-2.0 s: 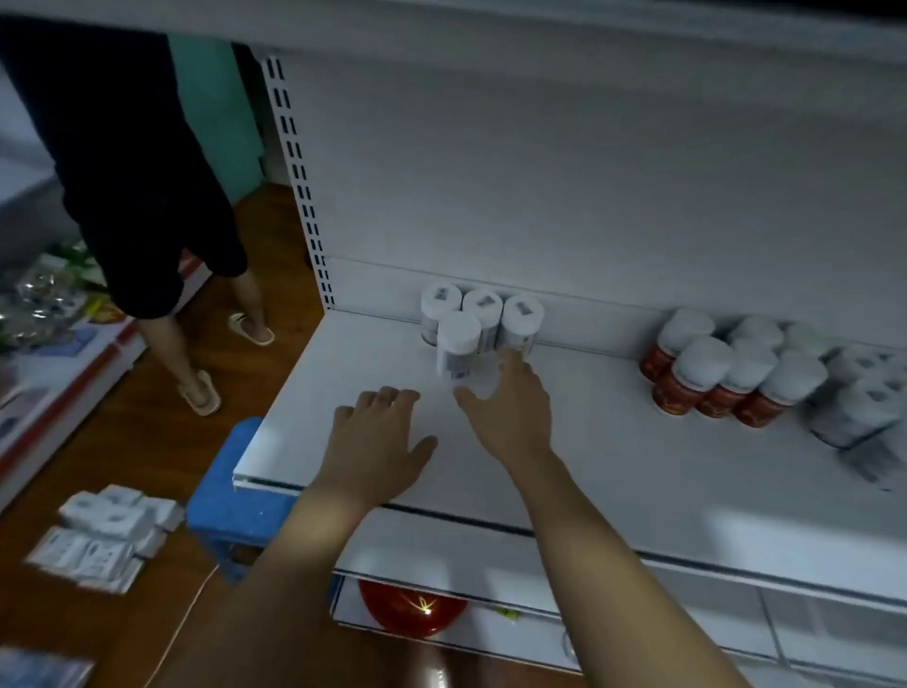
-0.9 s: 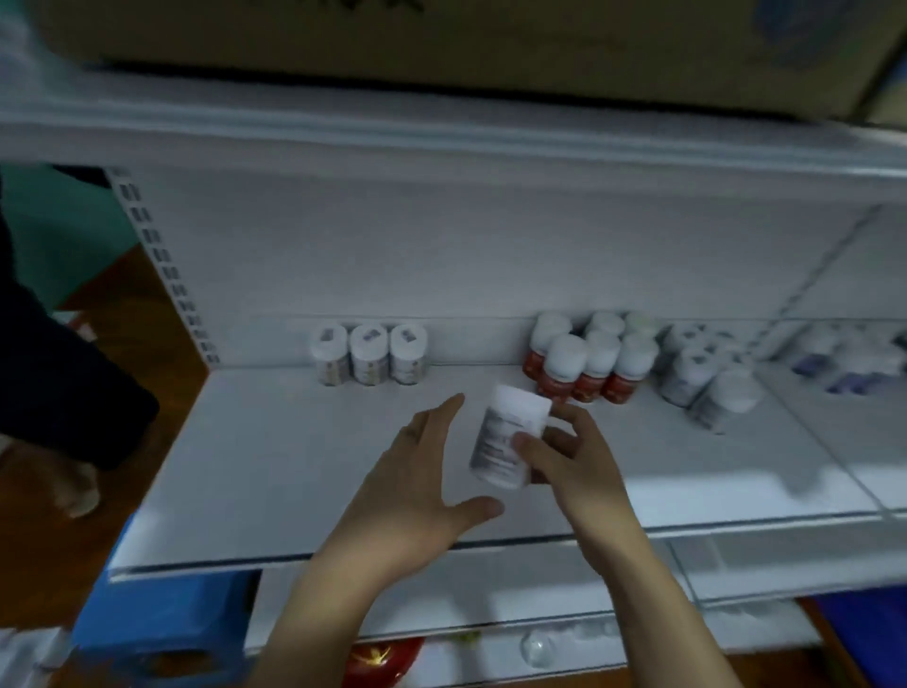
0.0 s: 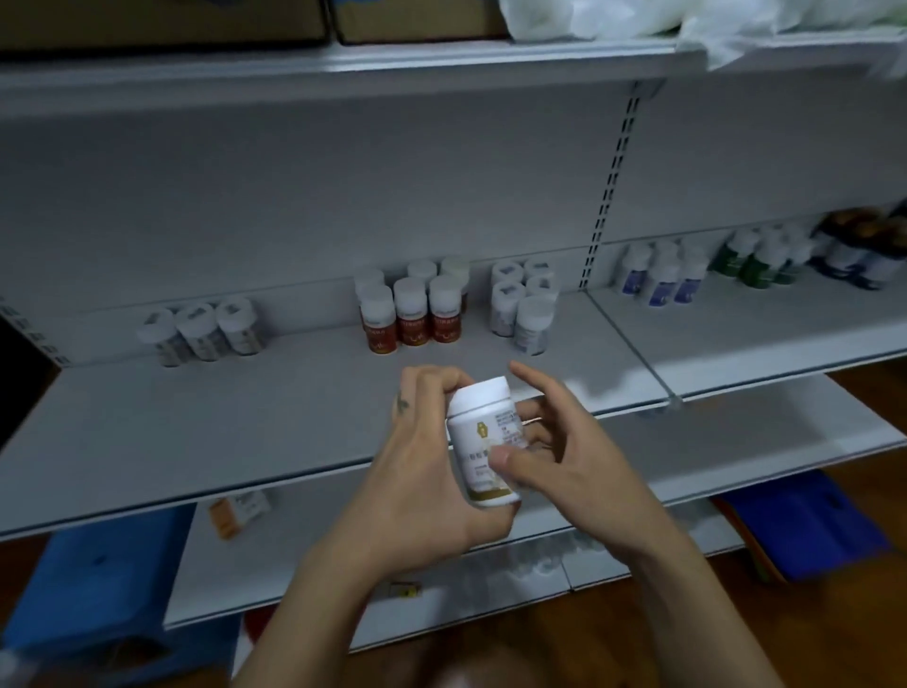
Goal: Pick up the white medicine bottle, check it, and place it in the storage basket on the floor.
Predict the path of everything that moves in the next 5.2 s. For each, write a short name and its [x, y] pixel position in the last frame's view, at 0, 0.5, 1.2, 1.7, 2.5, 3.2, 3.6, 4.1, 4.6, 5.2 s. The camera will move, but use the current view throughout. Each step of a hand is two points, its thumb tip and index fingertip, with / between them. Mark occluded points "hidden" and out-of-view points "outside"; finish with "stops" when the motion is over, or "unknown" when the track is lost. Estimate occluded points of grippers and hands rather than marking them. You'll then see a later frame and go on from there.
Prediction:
white medicine bottle with gold label: [488, 441] [539, 453] [534, 427] [540, 411] [499, 380] [464, 355] [455, 338] [455, 332] [452, 329] [436, 347]
left hand: [514, 504]/[480, 407] [568, 523]/[542, 396] [576, 500]/[508, 352] [565, 473]/[521, 403] [542, 439]/[490, 362] [498, 411]/[435, 338] [496, 389]/[442, 345] [461, 364]/[436, 316] [456, 363]/[432, 307] [444, 393]/[414, 328]
right hand: [481, 454]/[500, 367] [559, 477]/[534, 415] [558, 453]/[521, 393] [536, 452]/[545, 378] [513, 413]/[508, 368] [452, 379]/[473, 334] [458, 353]/[466, 315] [476, 337]/[466, 314] [489, 320]/[474, 313] [462, 340]/[451, 325]

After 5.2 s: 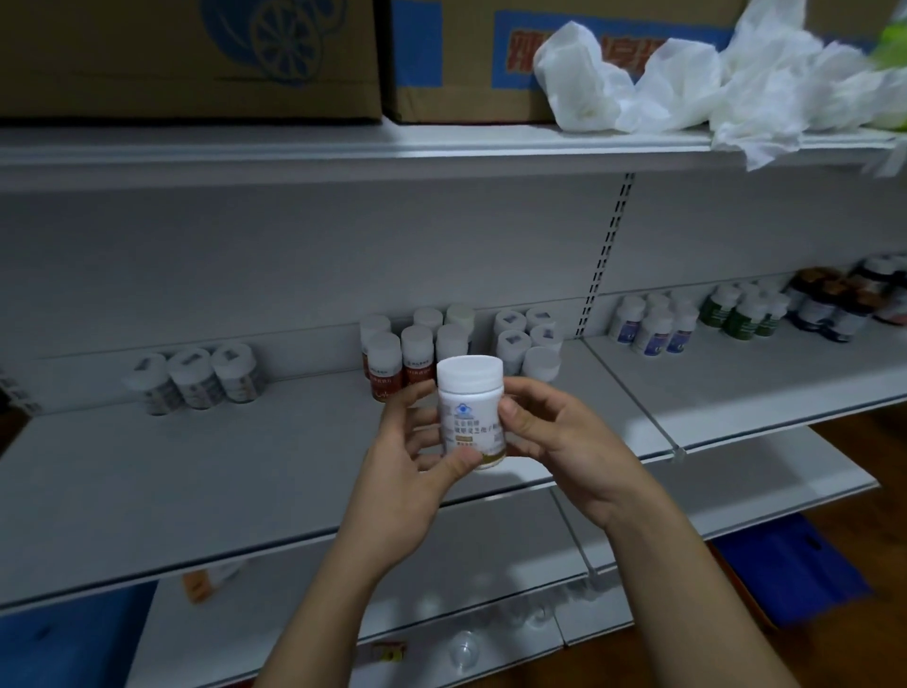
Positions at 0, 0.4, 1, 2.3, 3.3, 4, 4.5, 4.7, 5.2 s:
white medicine bottle with gold label: [471, 411] [466, 425] [485, 409] [498, 389] [439, 406] [400, 416] [389, 427] [387, 439] [418, 447]
left hand: [476, 458]/[446, 391] [471, 473]/[441, 411] [508, 461]/[463, 388] [501, 448]/[469, 376] [444, 463]/[409, 389] [410, 461]/[373, 408] [399, 474]/[364, 403] [401, 493]/[377, 407] [419, 496]/[402, 441]
right hand: [499, 406]/[481, 386] [491, 475]/[480, 397] [504, 411]/[493, 384] [516, 381]/[494, 370] [466, 414]/[455, 369] [421, 421]/[411, 389] [397, 470]/[392, 395] [386, 483]/[400, 411] [444, 437]/[434, 432]

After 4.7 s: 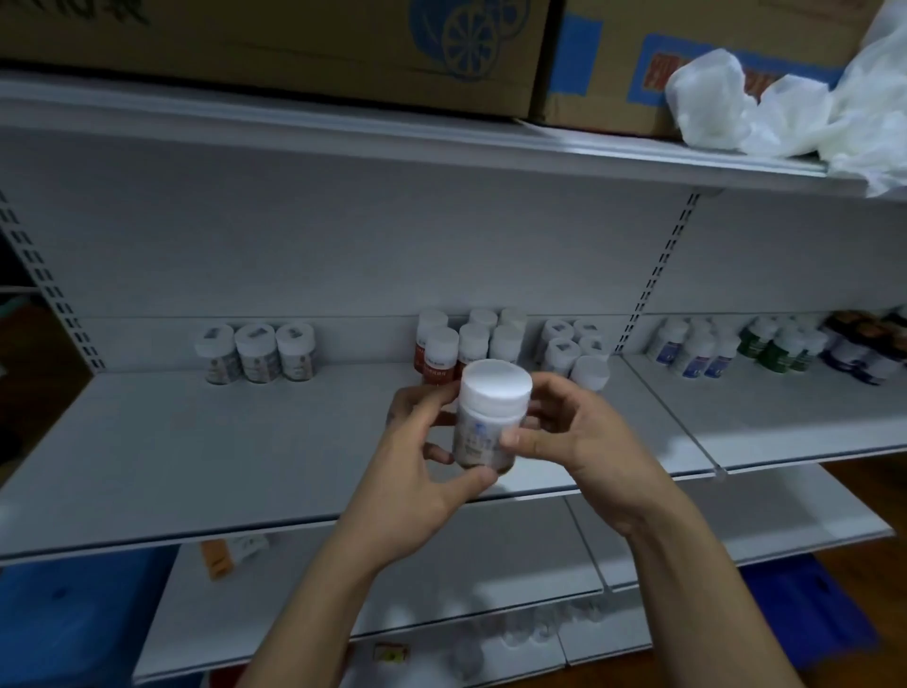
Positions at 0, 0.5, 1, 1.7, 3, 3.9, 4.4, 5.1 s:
white medicine bottle with gold label: [490, 416] [504, 431] [502, 444] [478, 435] [494, 433] [504, 442] [691, 523] outside
left hand: [504, 466]/[480, 385] [514, 474]/[487, 423] [494, 478]/[484, 418] [478, 470]/[455, 426] [498, 484]/[487, 419] [506, 485]/[487, 421] [631, 551]/[622, 472] outside
right hand: [492, 456]/[499, 392] [528, 424]/[513, 420] [526, 448]/[519, 442] [501, 449]/[492, 428] [523, 440]/[515, 420] [491, 454]/[518, 416] [674, 523]/[707, 495] outside

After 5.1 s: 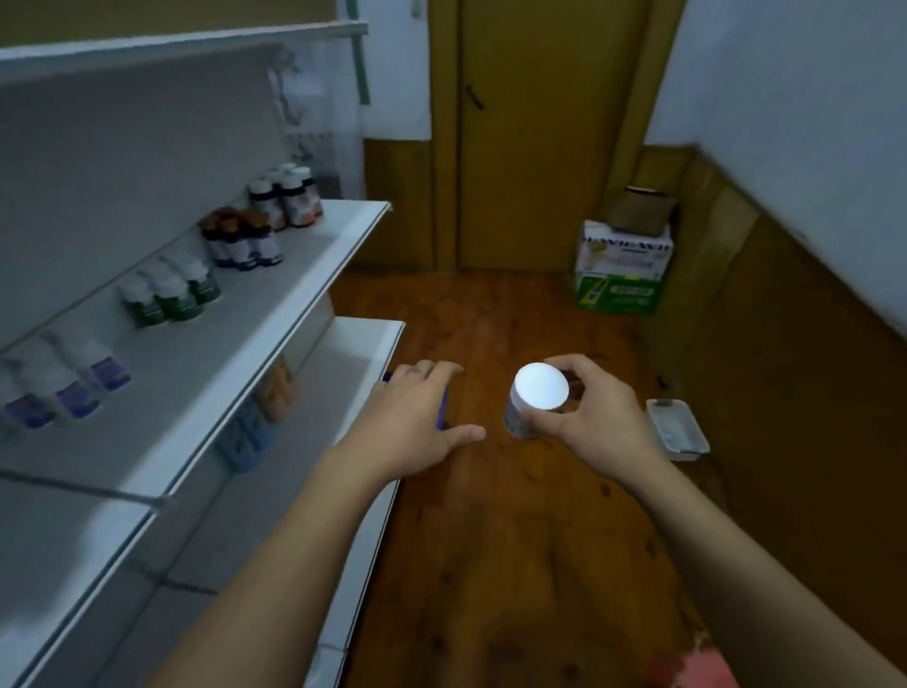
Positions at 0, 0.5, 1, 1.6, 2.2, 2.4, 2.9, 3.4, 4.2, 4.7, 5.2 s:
white medicine bottle with gold label: [534, 400] [623, 324] [594, 226] [701, 190] [728, 167] [723, 168] [712, 264] [683, 360] [676, 375] [693, 322] [693, 322]
left hand: [490, 425]/[464, 360] [580, 364]/[570, 315] [570, 298]/[575, 270] [659, 274]/[666, 255] [697, 256]/[704, 244] [699, 252]/[706, 242] [685, 312]/[689, 307] [666, 388]/[673, 378] [662, 398]/[667, 390] [677, 367]/[684, 357] [708, 230]/[712, 218]
right hand: [520, 410]/[542, 362] [612, 371]/[643, 338] [617, 315]/[653, 299] [697, 284]/[726, 279] [722, 268]/[741, 263] [721, 265]/[740, 266] [704, 332]/[719, 335] [676, 399]/[692, 401] [669, 414]/[676, 412] [688, 371]/[703, 371] [716, 234]/[733, 229]

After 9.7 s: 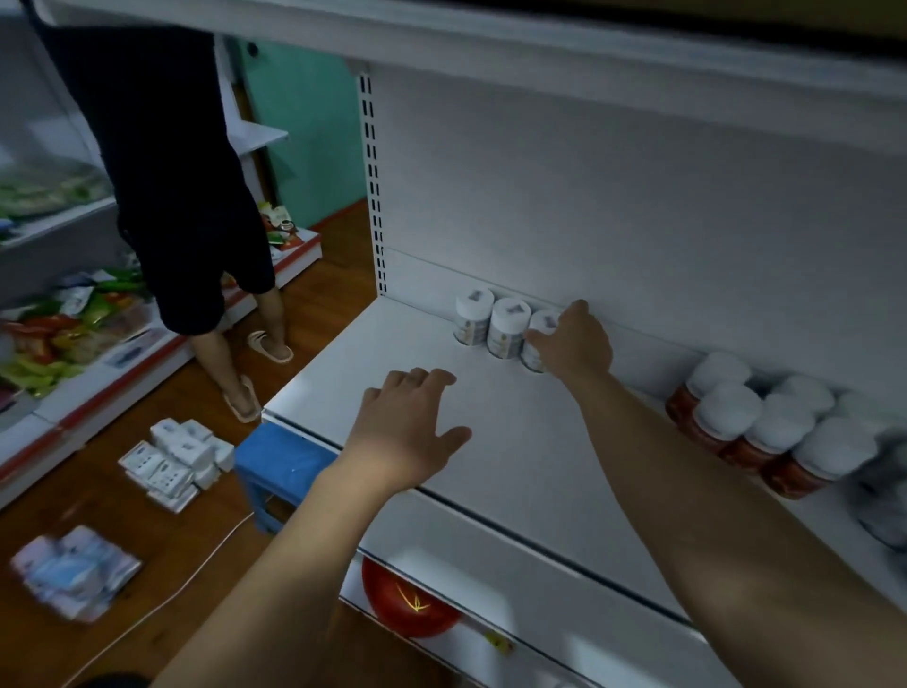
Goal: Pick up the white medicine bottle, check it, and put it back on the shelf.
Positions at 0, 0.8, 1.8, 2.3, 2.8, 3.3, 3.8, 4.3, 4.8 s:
white medicine bottle with gold label and marked cap: [540, 340] [462, 452] [609, 551] [603, 543] [561, 531] [587, 537] [582, 521] [585, 525] [597, 544]
left hand: [471, 417]/[455, 363] [453, 518]/[470, 372] outside/[600, 460] [635, 653]/[588, 446] [586, 626]/[552, 493] [619, 635]/[575, 477] [577, 589]/[557, 479] [637, 663]/[580, 473] [613, 635]/[579, 517]
right hand: [526, 329]/[566, 320] [482, 433]/[489, 407] [640, 561]/[643, 465] [658, 557]/[660, 494] [596, 546]/[581, 466] [611, 574]/[601, 484] [626, 551]/[610, 460] [588, 580]/[609, 492] [638, 584]/[629, 495]

